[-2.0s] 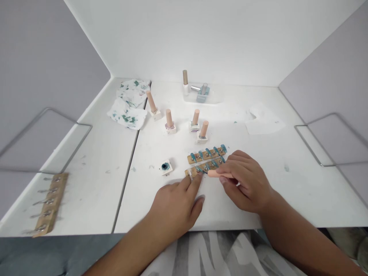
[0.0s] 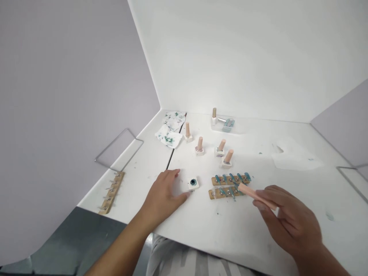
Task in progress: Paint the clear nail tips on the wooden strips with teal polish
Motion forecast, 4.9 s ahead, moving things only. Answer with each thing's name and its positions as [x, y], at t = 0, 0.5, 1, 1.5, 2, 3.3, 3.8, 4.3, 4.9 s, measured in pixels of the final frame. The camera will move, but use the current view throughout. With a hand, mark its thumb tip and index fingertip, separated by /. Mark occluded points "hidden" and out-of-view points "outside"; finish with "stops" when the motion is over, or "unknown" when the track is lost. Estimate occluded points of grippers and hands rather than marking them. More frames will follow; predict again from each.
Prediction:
peach polish brush cap: [255, 195] [255, 200] [248, 210] [254, 200] [252, 198] [238, 199] [236, 201] [237, 200] [239, 200]
open white bottle of teal polish: [193, 183] [192, 185] [201, 185] [207, 182] [209, 187] [208, 186] [210, 188] [211, 186] [211, 184]
left hand: [185, 191]/[180, 171] [192, 191]/[190, 184] [199, 196]/[197, 191] [209, 195]/[203, 182] [211, 198]/[212, 186] [213, 200]/[216, 187] [214, 201]/[217, 189] [215, 198]/[219, 187] [215, 194]/[217, 186]
right hand: [261, 204]/[257, 196] [260, 206]/[256, 198] [257, 217]/[254, 207] [262, 209]/[261, 195] [259, 208]/[257, 194] [243, 206]/[238, 197] stops

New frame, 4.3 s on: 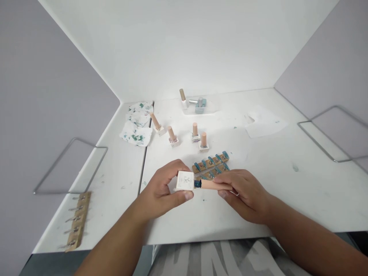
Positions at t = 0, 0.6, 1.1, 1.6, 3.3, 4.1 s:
peach polish brush cap: [216, 186] [218, 185] [219, 184] [221, 184] [226, 184] [230, 179]
open white bottle of teal polish: [186, 182] [186, 179] [181, 176] [177, 166] [167, 167] [167, 167]
left hand: [192, 193]/[194, 180] [191, 189]/[193, 179] [187, 186]/[189, 175] [182, 170]/[178, 161] [161, 206]/[153, 185] outside
right hand: [223, 191]/[216, 185] [224, 192]/[216, 184] [227, 190]/[220, 184] [231, 189]/[223, 183] [233, 188]/[227, 184] [235, 185]/[231, 175]

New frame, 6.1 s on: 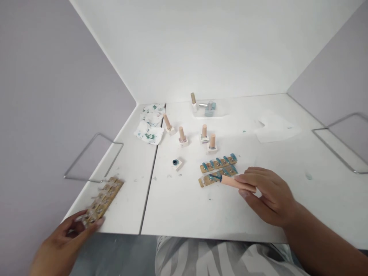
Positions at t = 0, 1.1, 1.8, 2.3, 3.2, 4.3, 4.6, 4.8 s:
peach polish brush cap: [235, 183] [232, 180] [239, 166] [218, 181] [215, 188] [218, 194] [215, 186] [217, 195]
wooden strip with clear nail tips: [107, 202] [130, 168] stops
wooden strip with clear nail tips: [99, 199] [124, 166] stops
left hand: [102, 215]/[92, 213] [105, 190]/[89, 182] [203, 195]/[197, 181] [202, 187]/[197, 185] [197, 183]/[195, 181] stops
right hand: [244, 190]/[238, 183] [240, 185]/[233, 179] [245, 171]/[241, 165] [222, 187]/[222, 185] [218, 192]/[214, 189] [221, 198]/[218, 197] [219, 192]/[213, 187] [220, 197]/[217, 197]

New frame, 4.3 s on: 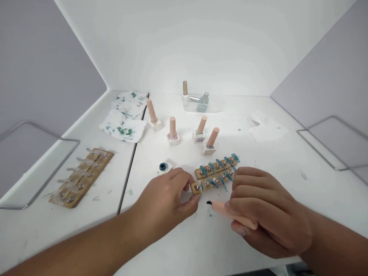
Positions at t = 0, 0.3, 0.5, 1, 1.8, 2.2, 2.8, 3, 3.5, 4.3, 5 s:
peach polish brush cap: [232, 214] [228, 202] [232, 216] [231, 215] [228, 193] [228, 183] [225, 188] [229, 190] [229, 203] [225, 197] [224, 193]
right hand: [237, 219]/[234, 218] [234, 210]/[228, 205] [235, 219]/[232, 219] [235, 221]/[229, 217] [233, 198]/[224, 192] [233, 190]/[226, 184] [231, 194]/[223, 189] [233, 197]/[226, 191] [235, 209]/[226, 206] [231, 206]/[221, 200] [232, 200]/[221, 195]

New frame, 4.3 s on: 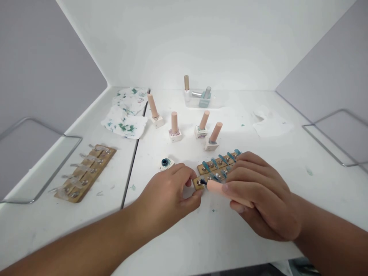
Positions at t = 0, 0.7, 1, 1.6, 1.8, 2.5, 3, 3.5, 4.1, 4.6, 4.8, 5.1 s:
peach polish brush cap: [228, 192] [227, 188] [246, 192] [278, 172] [294, 181] [248, 156] [243, 162] [233, 168] [225, 178] [223, 176] stops
open white bottle of teal polish: [166, 164] [166, 164] [166, 164] [166, 164] [166, 164] [158, 161] [174, 155] [176, 167] [186, 176] [190, 175] [187, 173] [190, 174]
left hand: [194, 190]/[193, 186] [194, 190]/[191, 188] [195, 191]/[190, 189] [189, 204]/[181, 199] [165, 194]/[153, 189] [166, 167]/[155, 163] [180, 167]/[176, 147] [181, 183]/[182, 160] [187, 191]/[197, 172] [189, 190]/[204, 167] stops
right hand: [234, 201]/[224, 195] [235, 195]/[224, 190] [250, 199]/[242, 191] [277, 177]/[285, 171] [290, 185]/[299, 181] [253, 161]/[253, 157] [253, 168]/[253, 165] [242, 172]/[241, 170] [233, 182]/[233, 181] [230, 181]/[224, 178] [228, 181]/[220, 175] [229, 181]/[221, 176]

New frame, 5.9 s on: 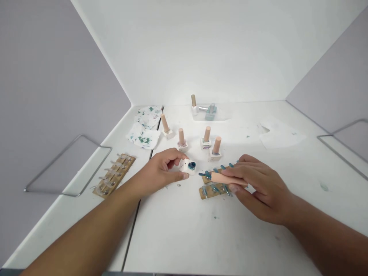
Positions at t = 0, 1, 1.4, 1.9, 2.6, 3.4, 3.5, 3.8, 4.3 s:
peach polish brush cap: [227, 179] [228, 188] [224, 189] [227, 194] [227, 191] [236, 203] [236, 200] [235, 206] [231, 187]
left hand: [188, 175]/[188, 165] [195, 205]/[185, 199] [201, 199]/[196, 200] [199, 199]/[198, 196] stops
right hand: [235, 186]/[224, 179] [233, 193]/[224, 186] [226, 192]/[222, 189] [229, 197]/[224, 194] [232, 197]/[222, 191] [239, 208]/[226, 203] [238, 206]/[226, 201] [238, 210]/[228, 207] [233, 192]/[226, 187]

